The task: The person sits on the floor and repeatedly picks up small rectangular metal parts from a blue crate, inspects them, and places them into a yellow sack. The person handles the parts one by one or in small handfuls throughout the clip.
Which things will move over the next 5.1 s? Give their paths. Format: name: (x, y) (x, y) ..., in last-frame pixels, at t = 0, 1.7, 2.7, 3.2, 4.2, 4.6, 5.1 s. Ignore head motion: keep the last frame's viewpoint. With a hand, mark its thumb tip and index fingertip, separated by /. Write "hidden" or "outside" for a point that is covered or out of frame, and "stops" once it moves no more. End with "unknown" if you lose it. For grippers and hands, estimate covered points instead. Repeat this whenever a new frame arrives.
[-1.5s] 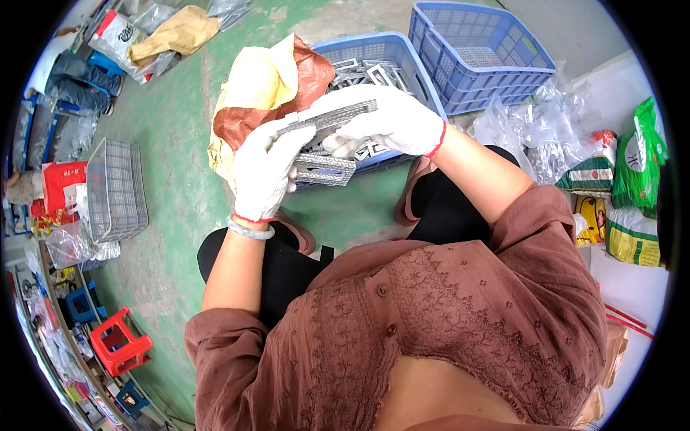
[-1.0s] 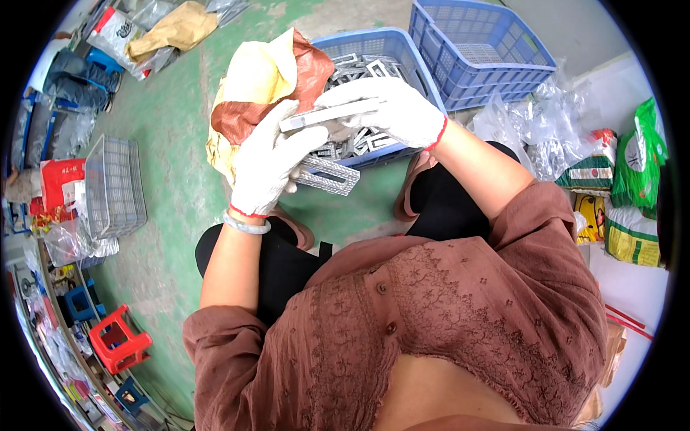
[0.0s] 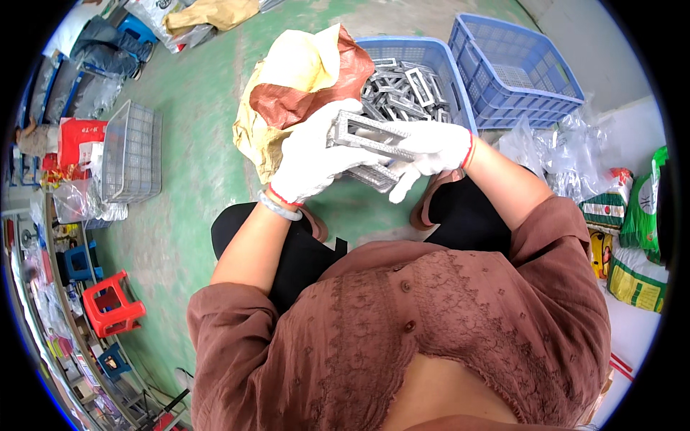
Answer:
yellow woven sack with red-brown lining: (300, 84) (247, 85) (237, 75) (303, 90) stops
rectangular metal frame part: hidden hidden hidden hidden (368, 98) (344, 67) (356, 83)
left hand: (365, 154)/(357, 110) (177, 87)/(182, 80) (135, 102)/(142, 100) (152, 114)/(143, 101) (325, 78)/(353, 92) (326, 81)/(322, 56) (335, 101)/(315, 55)
right hand: (395, 149)/(358, 147) (230, 59)/(229, 51) (336, 100)/(317, 97) (361, 117)/(350, 106) (423, 132)/(380, 80) (422, 81)/(384, 60) (405, 74)/(379, 65)

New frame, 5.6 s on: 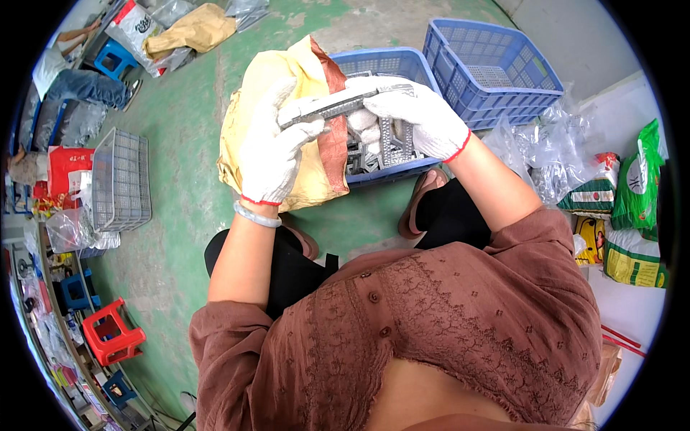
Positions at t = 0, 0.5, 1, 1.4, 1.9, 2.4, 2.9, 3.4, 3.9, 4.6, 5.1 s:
yellow woven sack with red-brown lining: (284, 113) (284, 113) (284, 113) (284, 113) (284, 113) (284, 113) (284, 113) (284, 113) (284, 113) (276, 130) (196, 175)
rectangular metal frame part: (329, 109) (326, 107) (324, 107) (311, 117) (333, 137) (332, 123) (312, 118) (292, 114) (273, 111) (200, 125) (218, 114)
left hand: (308, 124)/(290, 84) (309, 119)/(300, 90) (297, 114)/(297, 92) (268, 108)/(278, 86) (304, 109)/(327, 100) (353, 126)/(349, 93) (334, 128)/(339, 108) (313, 114)/(307, 87) (279, 99)/(259, 80) (157, 142)/(169, 113) (164, 141)/(175, 109)
right hand: (377, 98)/(355, 95) (373, 103)/(353, 99) (372, 105)/(352, 107) (365, 102)/(346, 115) (403, 42)/(373, 53) (369, 139)/(339, 96) (369, 80)/(337, 95) (391, 80)/(349, 87) (391, 86)/(372, 58) (245, 106)/(242, 96) (255, 112)/(246, 101)

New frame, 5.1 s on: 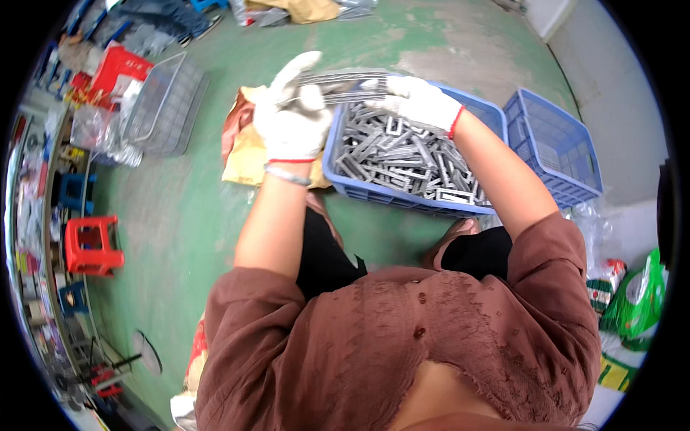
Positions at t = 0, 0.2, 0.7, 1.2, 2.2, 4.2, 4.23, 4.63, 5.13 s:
rectangular metal frame part: (341, 87) (356, 94) (405, 111) (437, 124) (427, 131) (411, 161) stops
left hand: (281, 82)/(302, 60) (301, 83)/(314, 63) (351, 107)/(370, 81) (396, 129)/(410, 102) (396, 117)/(406, 97) (410, 116)/(424, 106) (411, 116)/(425, 106) (407, 115)/(424, 108) (403, 121)/(418, 115)
right hand: (373, 103)/(363, 89) (400, 82)/(372, 94) (449, 120)/(423, 111) (469, 142)/(455, 115) (463, 143)/(443, 135) (404, 205)/(411, 196) (405, 205)/(411, 197) (405, 205)/(416, 197) (410, 198)/(414, 194)

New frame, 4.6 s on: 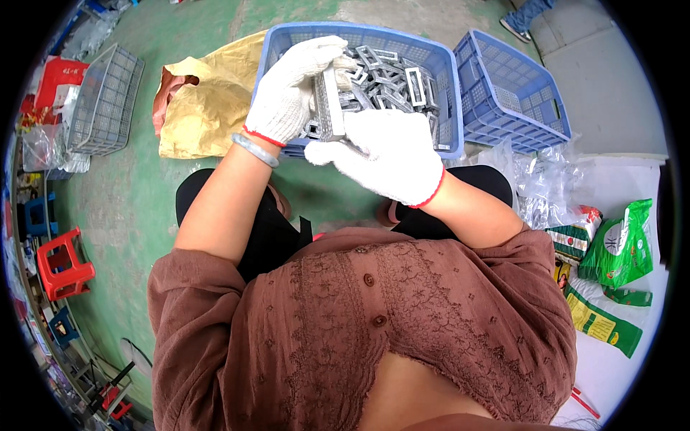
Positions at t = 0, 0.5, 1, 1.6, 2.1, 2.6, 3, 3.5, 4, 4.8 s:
rectangular metal frame part: (328, 102) (329, 98) (351, 73) (367, 67) (369, 70) (373, 95) (364, 119) (373, 132) (379, 134) (391, 129)
left hand: (318, 52)/(342, 43) (317, 60)/(337, 52) (317, 49)/(320, 36) (332, 64)/(341, 49) (332, 66)/(343, 56) (349, 85)/(364, 83) (361, 77)/(386, 97) (361, 85)/(392, 110) (362, 87)/(395, 100) (374, 104)/(400, 120)
right hand: (320, 155)/(339, 145) (331, 146)/(338, 141) (366, 93)/(364, 91) (403, 77)/(397, 49) (406, 77)/(397, 50) (413, 78)/(394, 58) (398, 93)/(376, 73) (394, 94)/(370, 81) (401, 94)/(372, 80) (407, 94)/(372, 70)

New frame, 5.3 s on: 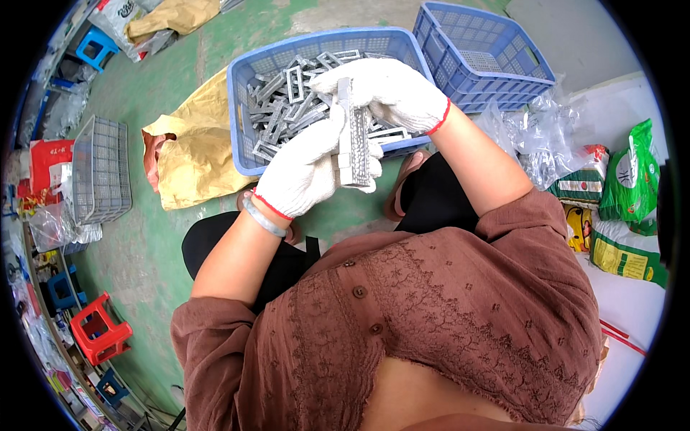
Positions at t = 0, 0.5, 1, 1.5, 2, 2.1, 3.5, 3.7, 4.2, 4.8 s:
rectangular metal frame part: (353, 133) (349, 129) (304, 89) (291, 103) (298, 111) stops
left hand: (326, 116)/(365, 120) (319, 108)/(367, 116) (251, 81)/(280, 73) (240, 81)/(268, 62) (255, 78)/(280, 60) (256, 78)/(280, 61) (274, 89)/(290, 63) (280, 86)/(294, 67) (288, 90)/(306, 72) (289, 93)/(307, 76)
right hand: (355, 97)/(323, 86) (356, 86)/(331, 83) (346, 89)/(333, 67) (311, 149)/(297, 107) (310, 162)/(308, 132) (310, 163)/(309, 133) (319, 156)/(294, 113) (319, 160)/(297, 114) (317, 161)/(298, 117) (313, 152)/(296, 117)

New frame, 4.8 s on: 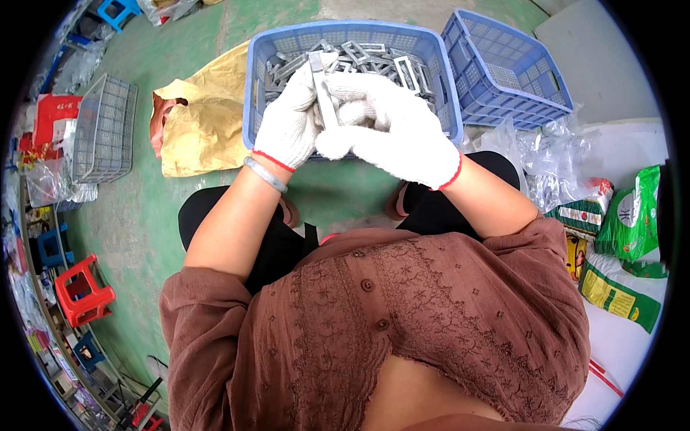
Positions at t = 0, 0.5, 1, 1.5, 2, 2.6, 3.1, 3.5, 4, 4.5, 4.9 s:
rectangular metal frame part: (323, 93) (327, 90) (327, 91) (329, 90) (338, 74) (519, 177) hidden hidden hidden hidden hidden
rectangular metal frame part: hidden hidden hidden hidden hidden (355, 95) (355, 95) (355, 95) (351, 92) (328, 91) (336, 88)
left hand: (314, 73)/(334, 59) (315, 79)/(329, 62) (310, 77)/(327, 62) (305, 74)/(326, 64) (292, 67)/(307, 53) (325, 87)/(334, 90) (291, 100)/(293, 100) (300, 95)/(292, 91) (301, 96)/(295, 93) (289, 66)/(318, 90) (289, 69)/(318, 80)
right hand: (333, 134)/(319, 97) (336, 132)/(325, 92) (338, 130)/(321, 94) (344, 127)/(330, 84) (368, 74)/(366, 55) (523, 174)/(528, 176) (506, 174)/(512, 174) (429, 98)/(431, 86) (361, 110)/(365, 103) (356, 93)/(345, 73) (358, 108)/(351, 64)

